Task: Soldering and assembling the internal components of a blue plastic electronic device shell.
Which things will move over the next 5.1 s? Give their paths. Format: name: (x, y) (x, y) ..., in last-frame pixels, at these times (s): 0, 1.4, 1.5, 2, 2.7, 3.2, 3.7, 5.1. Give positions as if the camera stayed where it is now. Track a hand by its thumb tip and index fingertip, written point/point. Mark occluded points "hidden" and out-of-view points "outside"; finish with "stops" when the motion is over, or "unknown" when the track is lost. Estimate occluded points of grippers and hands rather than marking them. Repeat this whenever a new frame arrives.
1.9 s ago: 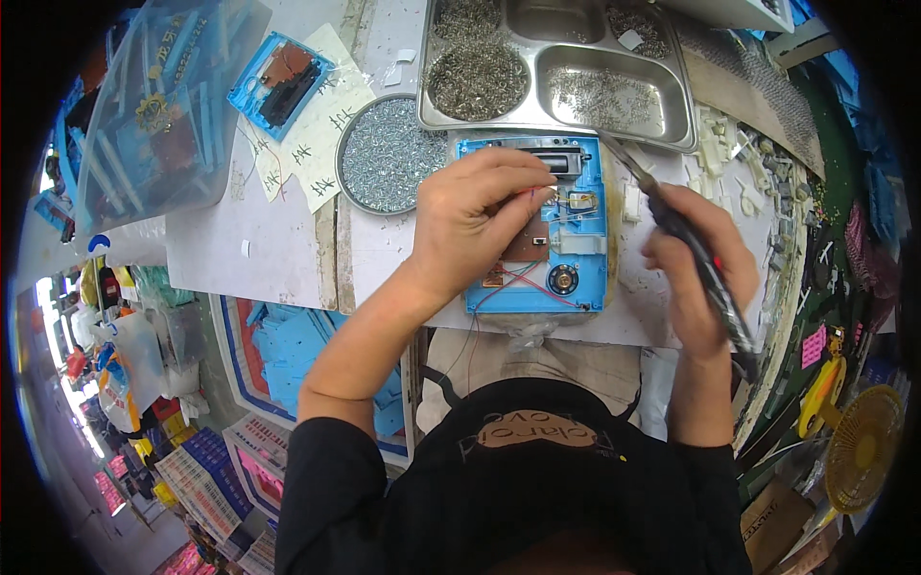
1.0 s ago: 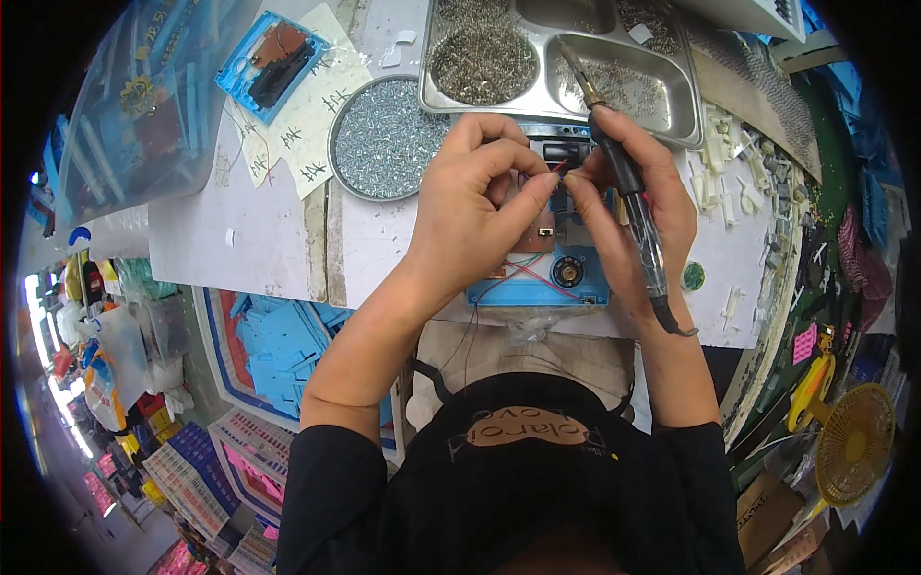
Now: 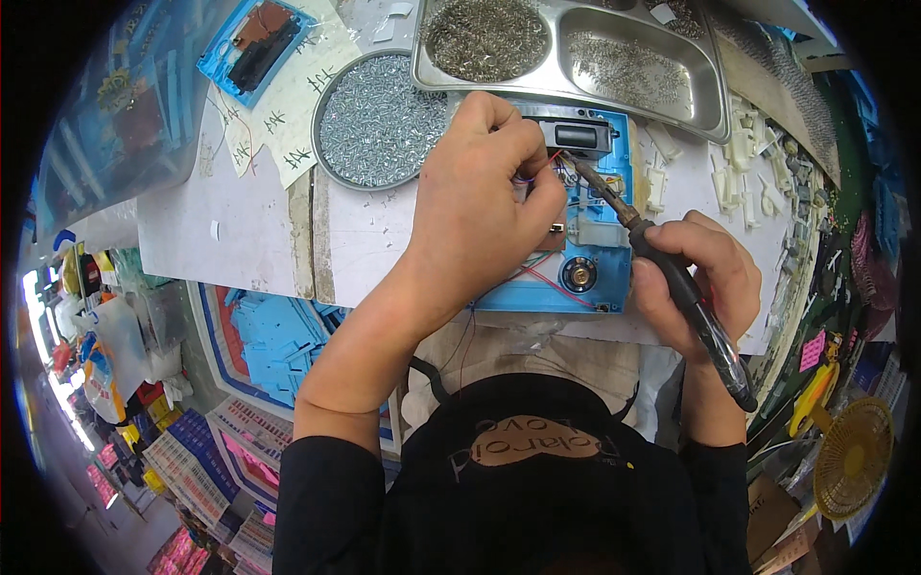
black soldering iron: (662, 262) (666, 263) (681, 264) (681, 217) (619, 195) (617, 196) (706, 234) (688, 217)
left hand: (545, 178)/(532, 175) (536, 168)/(529, 172) (537, 167)/(529, 172) (537, 170)/(526, 169) (531, 172)/(519, 162) (544, 172)/(526, 165) (540, 165)/(529, 159) (530, 170)/(530, 154)
right hand: (632, 259)/(654, 226) (640, 262)/(661, 232) (651, 264)/(675, 232) (638, 253)/(675, 186) (577, 210)/(594, 155) (579, 209)/(595, 154) (669, 249)/(706, 193) (645, 242)/(674, 180)

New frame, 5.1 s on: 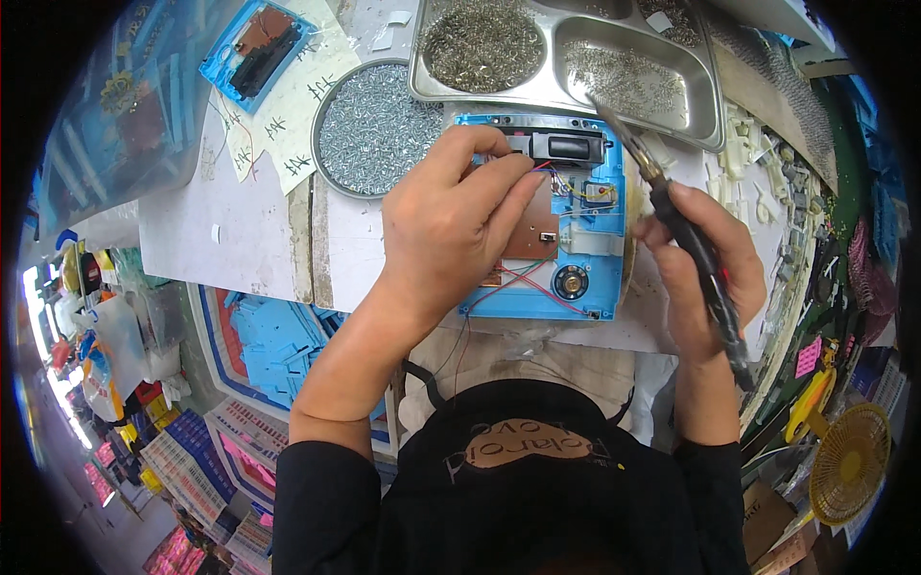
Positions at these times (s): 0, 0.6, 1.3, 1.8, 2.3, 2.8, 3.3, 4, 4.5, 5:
black soldering iron: (679, 227) (618, 196) (611, 196) (656, 269) (644, 268) (645, 272) (640, 267) (655, 283) (715, 300) (720, 297)
left hand: (524, 180)/(525, 164) (544, 200)/(550, 184) (539, 182)/(529, 175) (535, 175)/(527, 174) unknown
right hand: (637, 251)/(666, 190) (578, 196)/(590, 138) (583, 199)/(589, 140) (634, 266)/(642, 237) (617, 258)/(620, 235) (618, 261)/(621, 239) (617, 258)/(620, 231) (631, 277)/(653, 243) (686, 308)/(739, 300) (688, 301)/(737, 291)

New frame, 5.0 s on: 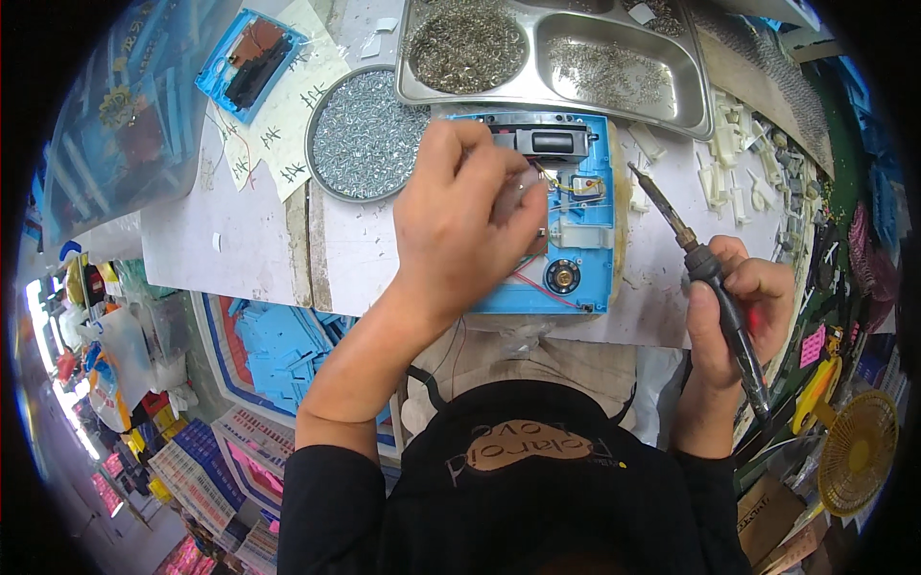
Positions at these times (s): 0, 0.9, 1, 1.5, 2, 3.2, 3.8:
black soldering iron: (714, 285) (622, 180) (624, 181) (618, 193) (731, 286) (672, 346) (688, 340)
left hand: (536, 188)/(523, 176) (560, 218)/(553, 208) (559, 216)/(555, 205) (555, 211)/(550, 206) (541, 249)/(546, 238) (541, 256)/(549, 244) (535, 260)/(549, 249)
right hand: (682, 290)/(731, 277) (585, 207)/(609, 150) (586, 205)/(615, 151) (597, 216)/(609, 171) (710, 313)/(747, 277) (657, 350)/(675, 338) (674, 347)/(694, 330)

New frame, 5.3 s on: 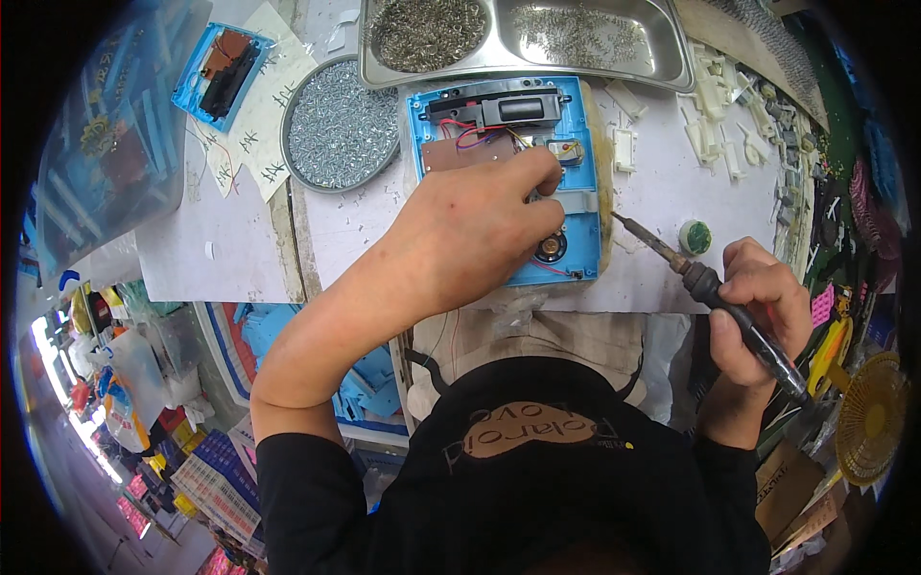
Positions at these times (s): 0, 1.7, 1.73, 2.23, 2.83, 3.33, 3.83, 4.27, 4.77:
left hand: (531, 229)/(544, 222) (457, 230)/(451, 212) (471, 225)/(467, 206) (528, 197)/(541, 144) (543, 183)/(559, 156) (535, 180)/(545, 149) (515, 170)/(527, 151) (499, 164)/(516, 147) (535, 145)/(547, 95)
right hand: (708, 316)/(730, 292) (712, 233)/(719, 210) (690, 220)/(697, 199) (572, 152)/(606, 152) (579, 148)/(601, 155) (596, 156)/(606, 153) (571, 155)/(582, 157) (695, 59)/(688, 55) unknown

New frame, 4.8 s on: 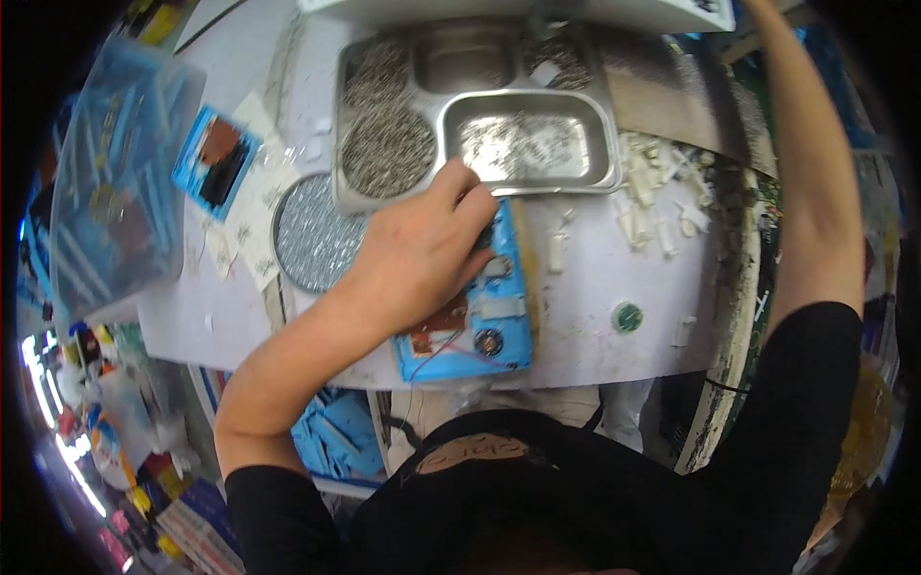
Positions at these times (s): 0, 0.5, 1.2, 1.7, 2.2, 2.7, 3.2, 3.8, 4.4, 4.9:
blue plastic back cover: hidden (838, 136) (308, 216) (452, 281) (463, 286) (456, 287) stops
left hand: (478, 252)/(483, 213) (479, 246)/(476, 191) (256, 256)/(270, 214) (421, 304)/(382, 235) (439, 307)/(393, 232) (426, 322)/(389, 272) (324, 257)/(313, 250) (322, 240)/(311, 248) (318, 244)/(311, 247) (346, 308)/(366, 330)

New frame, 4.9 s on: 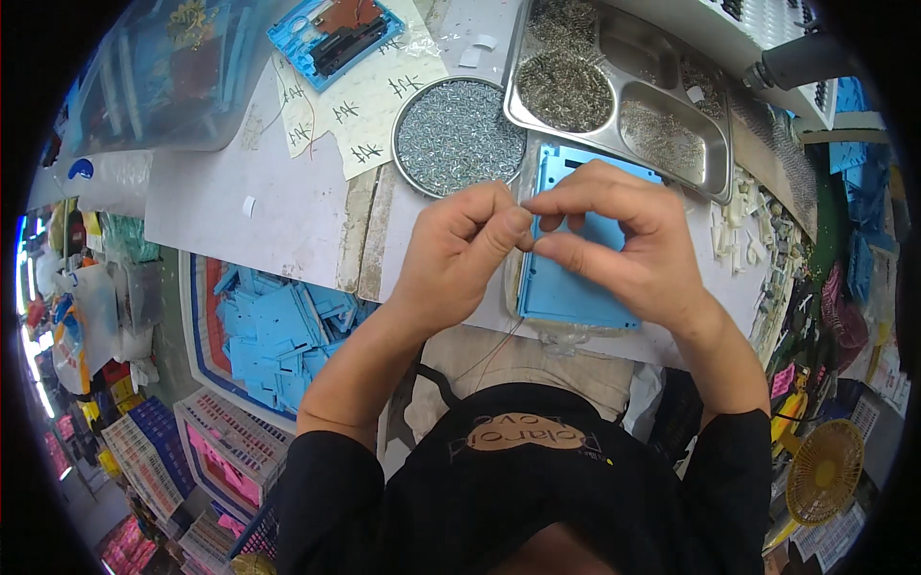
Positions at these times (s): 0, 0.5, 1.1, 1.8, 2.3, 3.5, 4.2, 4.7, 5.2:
gray electric screwdriver: (803, 60) (803, 60) (803, 60) (803, 60) hidden hidden hidden (785, 195) (779, 375)
left hand: (522, 213)/(517, 246) (538, 231)/(531, 230) (552, 176)/(522, 176) (544, 178)/(518, 171) (507, 142)/(478, 129) (509, 171)/(500, 158) (477, 140)/(457, 145) (595, 329)/(599, 315) (610, 344)/(604, 325)
right hand: (544, 245)/(537, 217) (651, 259)/(654, 243) (671, 241)/(667, 233) (641, 244)/(649, 241) (639, 246)/(650, 242) (646, 290)/(662, 282) (852, 156)/(848, 120) (894, 356)/(847, 102) (831, 461)/(835, 398)

